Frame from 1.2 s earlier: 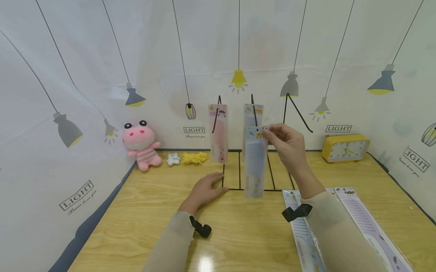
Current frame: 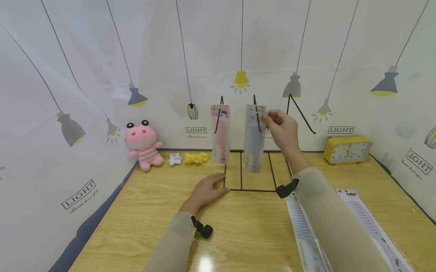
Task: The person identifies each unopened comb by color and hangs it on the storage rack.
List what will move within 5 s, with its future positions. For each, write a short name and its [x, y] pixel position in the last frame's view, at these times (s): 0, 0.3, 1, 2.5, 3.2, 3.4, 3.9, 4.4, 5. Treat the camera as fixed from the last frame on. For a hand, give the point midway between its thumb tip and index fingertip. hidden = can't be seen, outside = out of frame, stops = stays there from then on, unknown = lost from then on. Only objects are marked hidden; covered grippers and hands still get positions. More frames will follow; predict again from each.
right hand: [261, 116] [261, 114] [262, 114] [280, 151] [290, 194] [295, 195] [296, 191] [295, 194] [297, 191]

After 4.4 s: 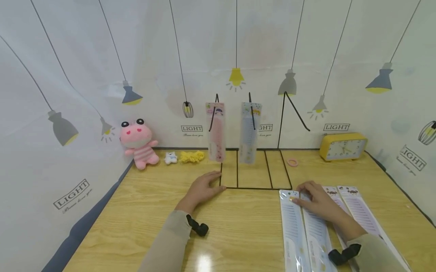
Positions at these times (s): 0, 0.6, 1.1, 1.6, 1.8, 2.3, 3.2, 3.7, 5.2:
blue comb in clear packaging: [294, 230] [294, 229] [295, 224] [295, 223] [297, 220] [295, 201] [304, 160] [304, 162] [289, 139]
right hand: [291, 191] [293, 188] [296, 181] [297, 181] [299, 178] [309, 159] [314, 131] [312, 131] [286, 151]

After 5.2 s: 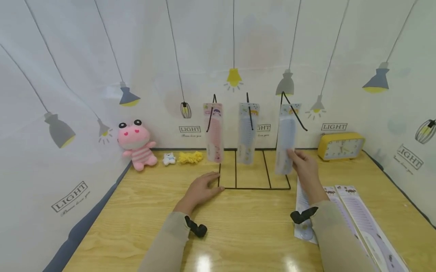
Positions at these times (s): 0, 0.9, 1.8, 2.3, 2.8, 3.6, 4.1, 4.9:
right hand: [284, 151] [287, 153] [289, 153] [295, 147] [300, 159] [306, 176] stops

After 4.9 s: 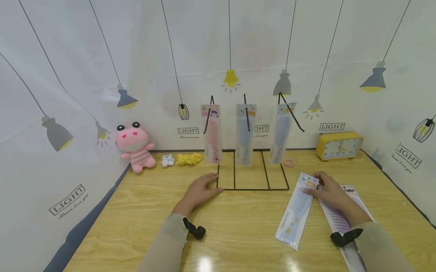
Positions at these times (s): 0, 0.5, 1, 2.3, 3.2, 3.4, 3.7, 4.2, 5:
blue comb in clear packaging: [298, 210] [298, 208] [300, 206] [301, 175] [294, 162] [295, 162] [295, 162] [280, 168] [247, 159]
right hand: [304, 179] [309, 172] [313, 170] [317, 145] [308, 135] [308, 135] [307, 135] [288, 140] [252, 132]

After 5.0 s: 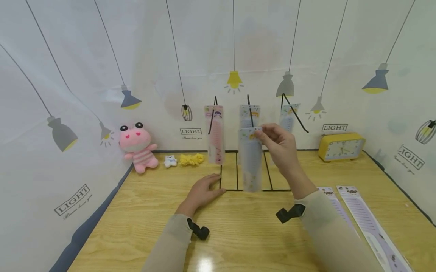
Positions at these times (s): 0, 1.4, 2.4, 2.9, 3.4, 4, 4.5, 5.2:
blue comb in clear packaging: [287, 122] [287, 122] [287, 122] [283, 134] [285, 146] [287, 172] [258, 164] [256, 161]
blue comb in clear packaging: [251, 159] [252, 144] [245, 137] stops
right hand: [256, 132] [256, 121] [265, 121] [289, 120] [291, 134] [287, 155] [257, 146] [255, 143]

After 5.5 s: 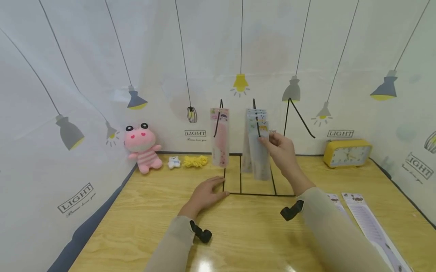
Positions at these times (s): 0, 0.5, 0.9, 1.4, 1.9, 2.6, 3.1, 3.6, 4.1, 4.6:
purple comb in clear packaging: [343, 212] [343, 212] [343, 212] [343, 212] [349, 224] [352, 225] [355, 223] [356, 221] [369, 206] [347, 174]
right hand: [258, 137] [267, 140] [306, 166] [322, 189] [321, 191] [325, 189] [333, 185] [335, 185] [341, 167] [327, 150]

